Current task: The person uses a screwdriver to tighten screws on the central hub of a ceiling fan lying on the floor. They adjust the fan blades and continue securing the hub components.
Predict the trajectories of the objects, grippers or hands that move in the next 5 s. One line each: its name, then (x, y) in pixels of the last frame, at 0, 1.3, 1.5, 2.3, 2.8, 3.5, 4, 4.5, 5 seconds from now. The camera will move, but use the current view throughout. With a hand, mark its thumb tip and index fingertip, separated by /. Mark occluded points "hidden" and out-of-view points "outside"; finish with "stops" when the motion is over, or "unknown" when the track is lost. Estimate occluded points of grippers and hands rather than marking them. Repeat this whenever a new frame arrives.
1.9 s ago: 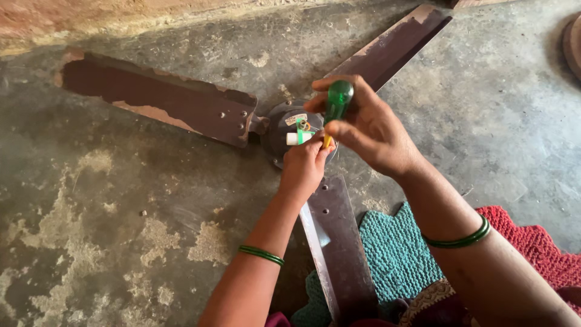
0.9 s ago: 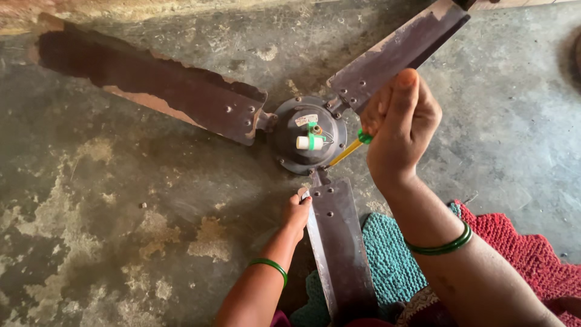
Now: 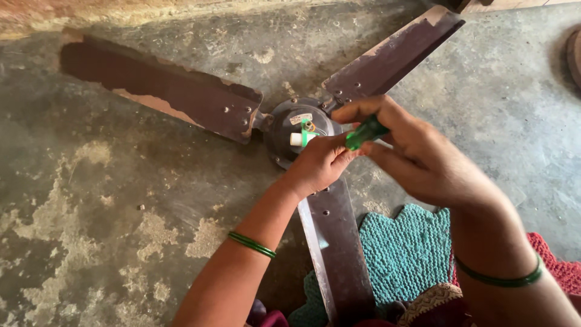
green-handled screwdriver: (358, 137) (364, 128) (354, 131) (353, 129) (356, 133) (353, 129) (351, 132) (354, 126) (353, 126)
left hand: (356, 152)/(362, 143) (351, 151)/(360, 140) (352, 147)/(360, 146) (348, 150)/(355, 149) (344, 155)/(349, 149) (342, 153)/(349, 152) stops
right hand: (362, 145)/(350, 117) (349, 139)/(373, 107) (354, 144)/(348, 116) (352, 145)/(364, 103) (351, 159)/(351, 110) (351, 139)/(358, 109) (343, 149)/(345, 121) (346, 145)/(357, 113) (342, 146)/(355, 115)

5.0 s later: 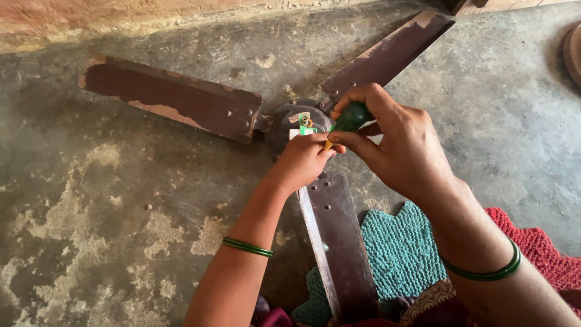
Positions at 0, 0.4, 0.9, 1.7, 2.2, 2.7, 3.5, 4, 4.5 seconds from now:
green-handled screwdriver: (346, 121) (346, 123) (345, 125) (344, 126) (344, 125) (345, 125) (336, 130) (338, 128) (337, 124)
left hand: (335, 151)/(341, 149) (334, 152)/(340, 151) (331, 150)/(337, 155) (331, 151)/(337, 156) (331, 150)/(336, 157) (331, 151)/(336, 158) (327, 154)/(335, 157) (325, 153)/(332, 159) (323, 155)/(330, 157)
right hand: (333, 137)/(344, 107) (330, 138)/(344, 111) (323, 141)/(345, 111) (323, 141)/(345, 111) (325, 141)/(345, 110) (323, 141)/(343, 110) (334, 139)/(332, 111) (330, 137)/(328, 104) (325, 133)/(334, 103)

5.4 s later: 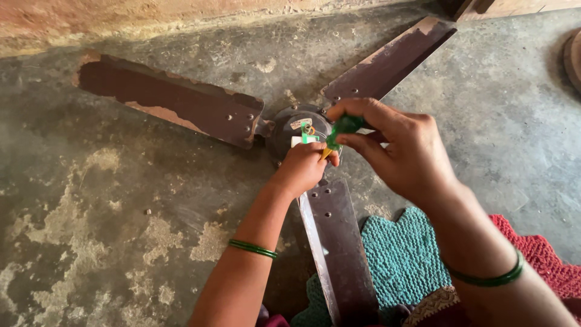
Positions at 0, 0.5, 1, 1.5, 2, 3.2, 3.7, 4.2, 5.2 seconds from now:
green-handled screwdriver: (340, 132) (356, 143) (344, 155) (339, 160) hidden hidden hidden hidden hidden
left hand: (326, 160)/(333, 162) (328, 165)/(335, 174) (333, 167)/(339, 172) (351, 160)/(350, 152) (359, 158)/(355, 138) (359, 168)/(363, 150) (356, 166)/(347, 171) (363, 184)/(363, 163) (350, 152)/(344, 155)
right hand: (337, 138)/(332, 110) (334, 160)/(326, 123) (382, 97)/(366, 130) (365, 105)/(354, 136) (314, 118)/(317, 145) (315, 119)/(309, 148) (368, 115)/(347, 134) (320, 170)/(300, 173) (324, 124)/(314, 130)

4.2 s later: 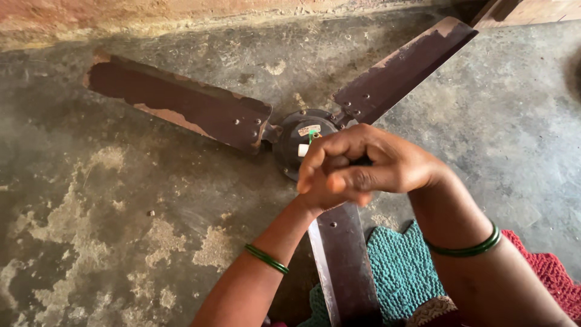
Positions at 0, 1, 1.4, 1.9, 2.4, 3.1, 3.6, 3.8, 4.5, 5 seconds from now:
left hand: (370, 193)/(371, 171) (358, 160)/(352, 162) (363, 168)/(354, 174) (364, 165)/(352, 170) (368, 170)/(367, 166) (356, 160)/(349, 157) (365, 167)/(355, 167) (364, 174)/(354, 174) (363, 155)/(354, 160) (360, 154)/(354, 156)
right hand: (330, 185)/(308, 185) (336, 137)/(324, 141) (368, 110)/(349, 141) (386, 122)/(361, 142) (321, 163)/(305, 175) (358, 113)/(345, 147) (370, 113)/(352, 143) (372, 138)/(349, 161) (350, 110)/(343, 144) (345, 109)/(341, 143)

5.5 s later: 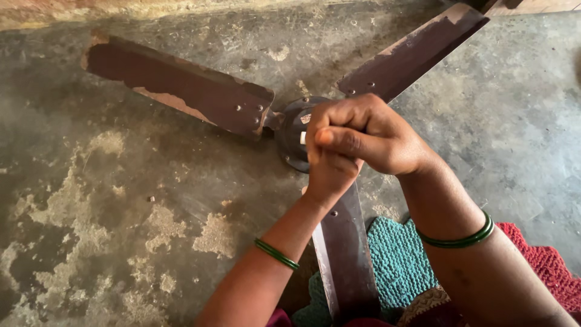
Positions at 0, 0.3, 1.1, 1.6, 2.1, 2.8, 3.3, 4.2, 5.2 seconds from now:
left hand: (361, 139)/(357, 129) (363, 149)/(357, 139) (352, 139)/(337, 157) (355, 145)/(347, 155) (371, 151)/(363, 155) (331, 152)/(331, 149) (362, 154)/(356, 153) (360, 151)/(355, 153) (362, 153)/(347, 155)
right hand: (325, 136)/(321, 152) (348, 101)/(339, 137) (331, 100)/(322, 127) (335, 133)/(322, 152) (330, 139)/(334, 164) (298, 163)/(292, 175) (340, 118)/(341, 152) (356, 103)/(347, 138) (342, 122)/(336, 157)

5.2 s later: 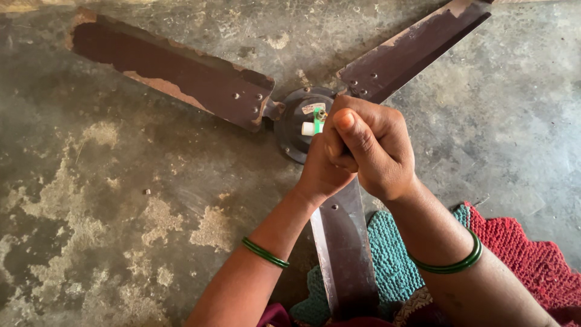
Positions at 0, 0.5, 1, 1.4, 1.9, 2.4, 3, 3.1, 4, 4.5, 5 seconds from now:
green-handled screwdriver: hidden hidden hidden (360, 151) (344, 154) (355, 153) (370, 152) (381, 153) hidden hidden hidden
left hand: (365, 147)/(350, 149) (366, 138)/(363, 132) (340, 130)/(342, 128) (366, 161)/(360, 156) (370, 157)/(362, 157) (349, 153)/(340, 140) (376, 171)/(380, 152) (377, 176)/(382, 160) (374, 132)/(369, 132) (379, 168)/(379, 153) (376, 132)/(362, 128)
right hand: (349, 114)/(341, 151) (326, 162)/(291, 165) (329, 107)/(320, 143) (391, 102)/(364, 130) (369, 88)/(349, 123) (302, 148)/(318, 180) (393, 96)/(369, 138) (411, 100)/(385, 137) (336, 99)/(332, 122) (392, 79)/(372, 122) (391, 72)/(371, 108)

